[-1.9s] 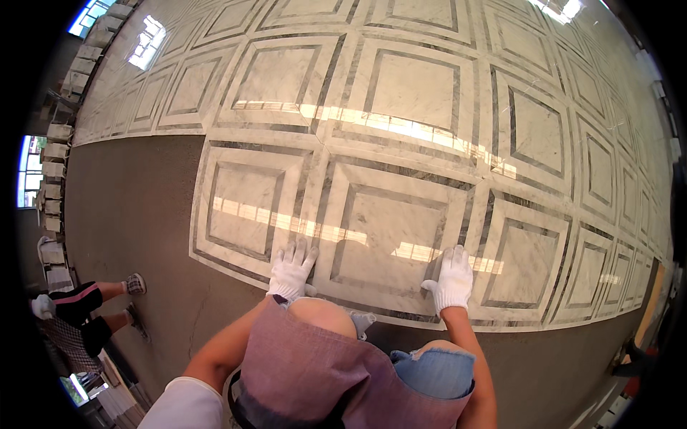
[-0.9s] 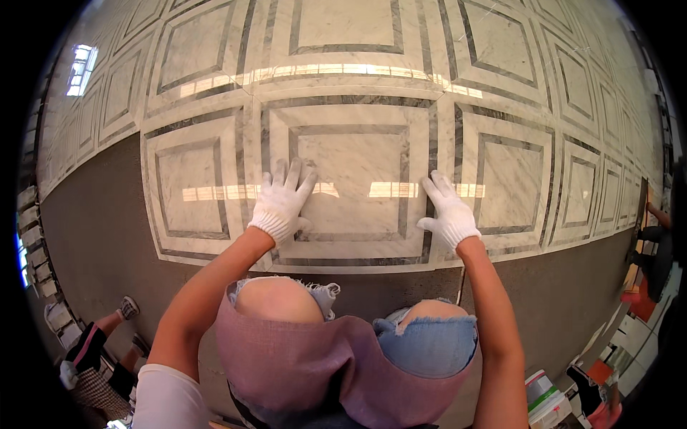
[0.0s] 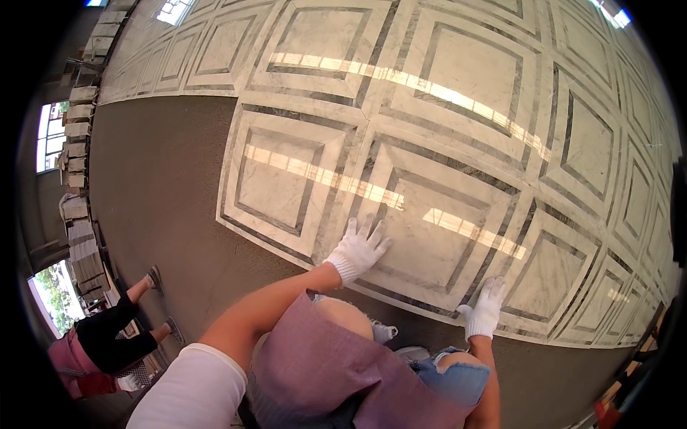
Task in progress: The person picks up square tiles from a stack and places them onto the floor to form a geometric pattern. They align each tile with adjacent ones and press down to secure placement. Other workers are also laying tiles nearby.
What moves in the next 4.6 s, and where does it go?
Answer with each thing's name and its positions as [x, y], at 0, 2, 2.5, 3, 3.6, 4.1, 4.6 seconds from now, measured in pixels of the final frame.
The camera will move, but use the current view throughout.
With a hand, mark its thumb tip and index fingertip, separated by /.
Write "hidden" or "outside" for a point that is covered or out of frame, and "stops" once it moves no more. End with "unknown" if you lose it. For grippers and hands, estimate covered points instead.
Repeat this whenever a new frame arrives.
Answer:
left hand: [373, 257]/[389, 237] outside outside outside outside outside [193, 427]/[197, 425]
right hand: [462, 310]/[492, 280] outside outside [176, 399]/[180, 391] [164, 414]/[164, 407] [166, 414]/[168, 409] [161, 398]/[164, 394]

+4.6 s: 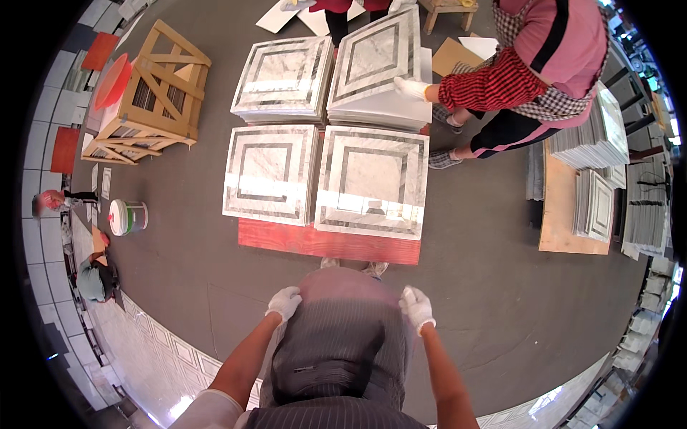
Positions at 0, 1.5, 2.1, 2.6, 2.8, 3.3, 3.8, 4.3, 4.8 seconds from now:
square marble tile with gray borders: [371, 179] [371, 181] [377, 184] [373, 187] [373, 175] [379, 159] [388, 151] stops
white square separator sheet: hidden hidden hidden hidden hidden hidden [404, 158] [413, 226] [518, 171]
left hand: [299, 297]/[298, 292] [319, 218]/[308, 221] [323, 217]/[320, 228] [305, 210]/[308, 225] [294, 188]/[299, 206] [368, 178]/[366, 145] [377, 173]/[367, 131] [361, 145]/[357, 131] [355, 147]/[355, 136]
right hand: [407, 288]/[405, 288] [406, 238]/[420, 242] [423, 226]/[425, 227] [449, 216]/[440, 216] [464, 183]/[461, 182] [477, 142]/[454, 152] [478, 150]/[459, 155] [461, 292]/[457, 281] [527, 248]/[530, 240]

